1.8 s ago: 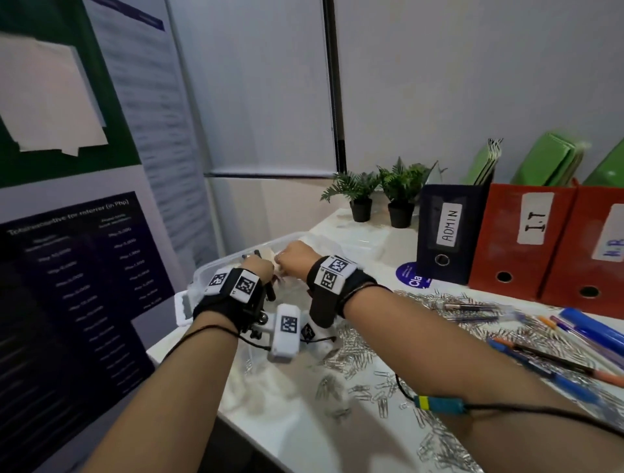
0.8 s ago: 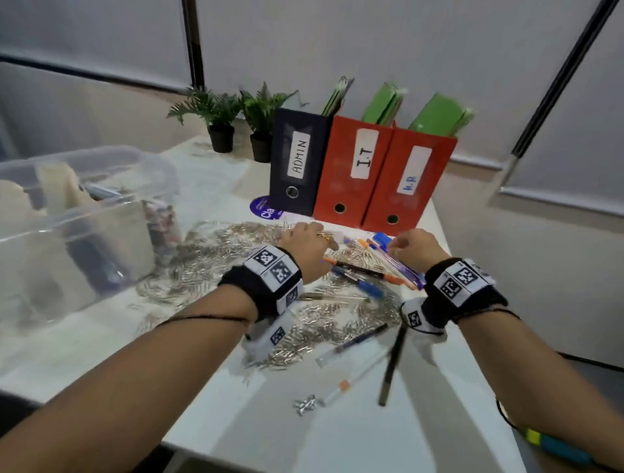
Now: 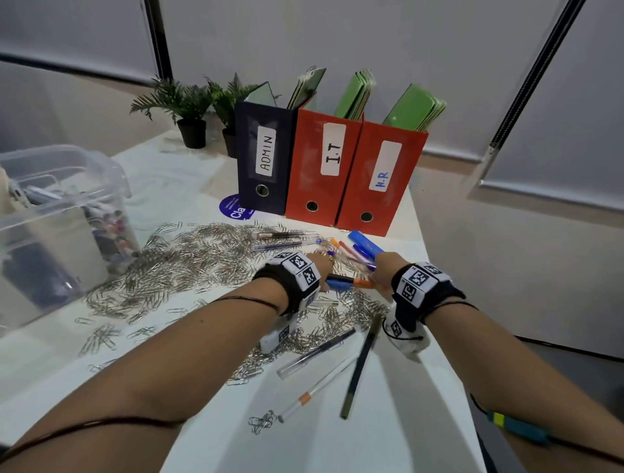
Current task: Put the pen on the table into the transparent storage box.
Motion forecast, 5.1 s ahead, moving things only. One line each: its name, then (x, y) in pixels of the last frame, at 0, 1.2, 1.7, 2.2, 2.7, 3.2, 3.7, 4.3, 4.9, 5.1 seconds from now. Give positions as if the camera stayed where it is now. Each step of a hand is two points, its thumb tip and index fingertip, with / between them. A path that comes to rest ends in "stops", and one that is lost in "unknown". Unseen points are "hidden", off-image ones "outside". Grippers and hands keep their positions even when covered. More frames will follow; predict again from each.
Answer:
orange-and-black pen and blue pen: (341, 282) (319, 234) (184, 225) outside hidden hidden hidden hidden hidden hidden
pink and purple pens: (359, 259) (345, 217) (138, 137) outside outside hidden hidden hidden hidden hidden
pair of clear pens with dark caps: (286, 241) (286, 241) (286, 241) (286, 241) (286, 241) (286, 241) (286, 241) (302, 238) (300, 228) (285, 200)
blue marker and blue pen: (367, 246) (367, 246) (367, 246) (367, 246) (367, 246) (367, 246) (367, 246) (362, 237) (359, 216) (339, 194)
left hand: (326, 287)/(321, 277) (313, 238)/(302, 237) unknown
right hand: (376, 276)/(381, 272) (349, 232)/(357, 232) (143, 161)/(149, 172) outside/(12, 184) outside (211, 201)/(212, 201) (374, 249)/(380, 242) (363, 250)/(371, 245) (358, 231)/(365, 227) (335, 211)/(347, 209)

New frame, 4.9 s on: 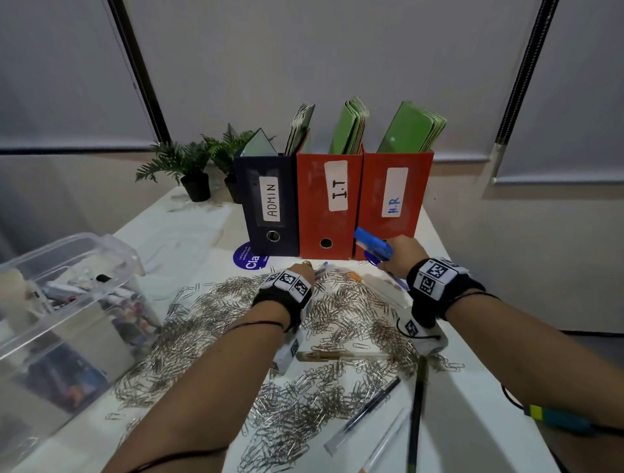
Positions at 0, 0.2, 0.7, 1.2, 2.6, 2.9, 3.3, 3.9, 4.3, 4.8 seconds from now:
pair of clear pens with dark caps: (318, 270) (299, 247) outside hidden hidden hidden hidden hidden hidden hidden
blue marker and blue pen: (378, 249) (354, 232) (127, 235) (20, 253) (99, 275) stops
clear black pen and white-orange pen: (372, 427) (372, 427) (372, 427) (372, 427) (372, 427) (372, 427) (382, 400) (359, 401) (287, 313) outside
long dark pen: (416, 413) (416, 413) (416, 413) (416, 413) (416, 413) (416, 413) (416, 403) (371, 315) (355, 322) (190, 260)
clear pen with gold cap: (341, 356) (341, 356) (341, 356) (341, 356) (341, 356) (341, 356) (341, 356) (341, 356) (328, 345) (135, 259)
left hand: (303, 286)/(300, 278) (283, 262)/(280, 256) outside outside (211, 386)/(225, 348) (335, 442)/(324, 416) (372, 444)/(354, 433) (337, 418)/(327, 430) (261, 334)/(262, 328) outside
right hand: (379, 263)/(386, 258) (352, 248)/(364, 244) (114, 258)/(134, 259) outside/(22, 272) (332, 339)/(329, 332) (412, 388)/(431, 387) (412, 399)/(424, 397) (377, 337)/(366, 345) (364, 342)/(358, 348) (160, 276)/(171, 273)

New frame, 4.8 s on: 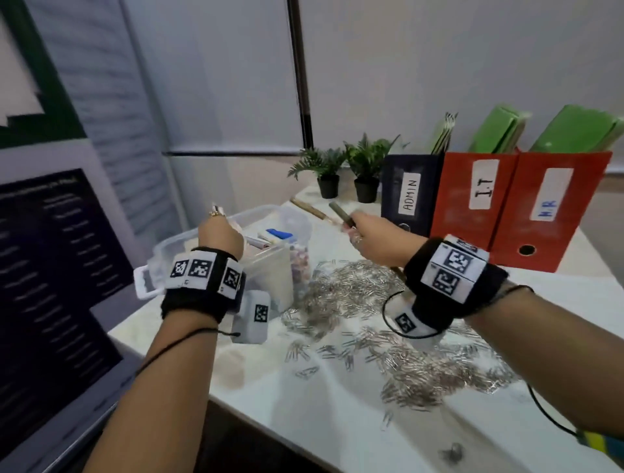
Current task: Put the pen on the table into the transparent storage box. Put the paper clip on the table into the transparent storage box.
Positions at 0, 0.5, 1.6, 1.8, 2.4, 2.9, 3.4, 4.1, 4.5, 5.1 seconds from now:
long dark pen: (356, 226) (254, 223) hidden hidden hidden hidden hidden hidden hidden hidden
clear pen with gold cap: (325, 217) (240, 230) hidden hidden hidden hidden hidden hidden hidden hidden
white pen with orange cap: (515, 291) (515, 291) (515, 291) (515, 291) (456, 257) (329, 206) hidden hidden hidden hidden
bunch of silver paper clips: hidden hidden hidden hidden hidden hidden hidden (315, 317) (326, 311) (344, 307)
bunch of silver paper clips: hidden hidden hidden hidden hidden hidden (371, 295) (383, 305) (382, 304) (381, 297)
left hand: (226, 230)/(219, 227) (202, 237)/(202, 232) (375, 269)/(384, 257) (397, 279)/(399, 272) (421, 262)/(415, 236) (296, 236)/(309, 204) (238, 240)/(227, 250) (335, 353)/(311, 316) (328, 331)/(324, 310) (343, 314)/(343, 309)
right hand: (345, 230)/(348, 231) (255, 232)/(258, 234) (512, 273)/(517, 279) (529, 296)/(537, 299) (480, 259)/(472, 257) (401, 284)/(386, 256) (377, 296)/(364, 288) (385, 314)/(380, 297) (392, 301)/(384, 300) (386, 298)/(377, 293)

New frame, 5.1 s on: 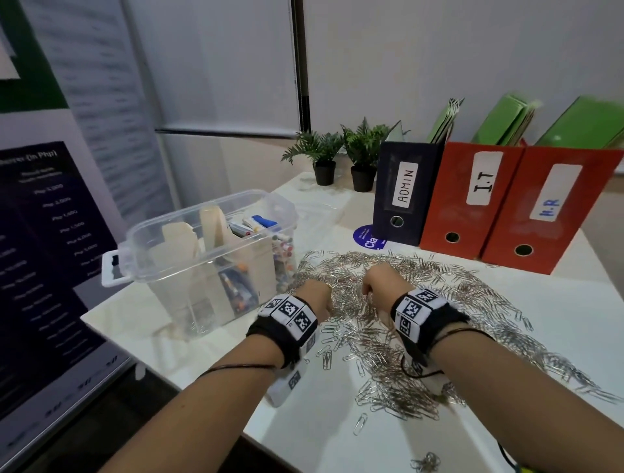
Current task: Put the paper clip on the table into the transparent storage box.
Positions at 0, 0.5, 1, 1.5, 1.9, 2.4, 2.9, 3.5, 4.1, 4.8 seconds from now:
bunch of silver paper clips: (328, 301) (320, 285) (204, 223) (181, 243) hidden hidden hidden hidden hidden hidden
bunch of silver paper clips: (368, 293) (364, 287) (363, 286) (362, 272) (228, 215) (175, 246) hidden hidden hidden hidden
bunch of silver paper clips: hidden hidden hidden hidden hidden hidden hidden hidden (411, 267) (402, 258)
left hand: (326, 309)/(328, 303) (318, 288)/(322, 283) (200, 225)/(198, 227) (182, 247)/(183, 229) (145, 233)/(137, 220) (135, 239)/(116, 207) (134, 244)/(120, 206) (286, 242)/(288, 203) (353, 313)/(356, 284) (346, 274)/(346, 276)
right hand: (373, 293)/(365, 288) (372, 291)/(364, 288) (373, 285)/(358, 284) (375, 267)/(356, 272) (225, 212)/(221, 209) (168, 259)/(168, 234) (168, 263)/(175, 248) (344, 242)/(345, 238) (407, 269)/(417, 267) (408, 262)/(404, 267)

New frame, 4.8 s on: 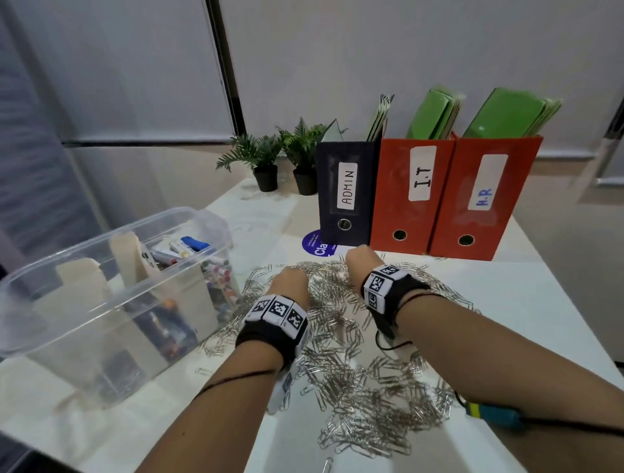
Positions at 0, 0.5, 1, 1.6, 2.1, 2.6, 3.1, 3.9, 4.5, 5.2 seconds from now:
bunch of silver paper clips: (295, 276) (246, 246) (63, 307) hidden hidden hidden hidden hidden hidden hidden
bunch of silver paper clips: (351, 265) (317, 252) (141, 249) (77, 297) hidden hidden hidden hidden hidden hidden
bunch of silver paper clips: hidden hidden hidden hidden hidden hidden (250, 348) (266, 310) (237, 292) (96, 254)
bunch of silver paper clips: hidden hidden hidden hidden hidden (292, 313) (295, 315) (296, 292) (291, 295) (267, 266)
left hand: (293, 292)/(295, 293) (242, 236)/(246, 239) (66, 306)/(66, 290) (13, 318)/(14, 248) outside (194, 339)/(207, 322) (253, 393)/(249, 331) (267, 321)/(265, 318) (237, 288)/(239, 281) (95, 252)/(96, 245)
right hand: (357, 269)/(354, 275) (314, 247)/(311, 245) (124, 248)/(128, 237) (70, 283)/(57, 274) (46, 292)/(54, 275) (290, 321)/(287, 310) (299, 328)/(295, 311) (311, 296)/(307, 299) (315, 305)/(301, 310) (271, 263)/(263, 260)

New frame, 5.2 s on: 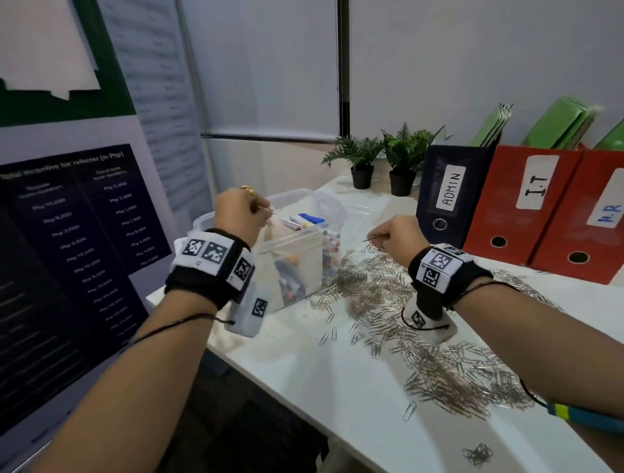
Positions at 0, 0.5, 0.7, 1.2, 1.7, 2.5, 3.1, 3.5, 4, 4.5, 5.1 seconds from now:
bunch of silver paper clips: (264, 210) (227, 230) hidden hidden hidden hidden hidden hidden hidden hidden hidden
bunch of silver paper clips: (374, 243) (275, 211) (247, 226) hidden hidden hidden hidden hidden hidden hidden hidden
bunch of silver paper clips: hidden hidden hidden hidden hidden (358, 300) (359, 294) (366, 293) (355, 272) (242, 218) (238, 236)
bunch of silver paper clips: hidden hidden hidden hidden hidden (385, 286) (382, 269) (384, 271) (382, 272) (377, 281) (380, 280)
left hand: (266, 208)/(265, 204) (222, 236)/(234, 211) (218, 237)/(209, 188) (211, 237)/(210, 190) (249, 228)/(246, 186) (370, 316)/(357, 288) (357, 303)/(357, 301) (358, 301)/(359, 297) (358, 275)/(358, 274) (243, 223)/(244, 224) (236, 237)/(239, 234)
right hand: (379, 240)/(371, 237) (271, 209)/(268, 204) (242, 228)/(242, 214) (238, 240)/(239, 232) (280, 220)/(278, 212) (397, 288)/(391, 287) (398, 276)/(379, 262) (401, 275)/(385, 271) (403, 276)/(384, 275) (392, 284)/(376, 281) (393, 282)/(390, 288)

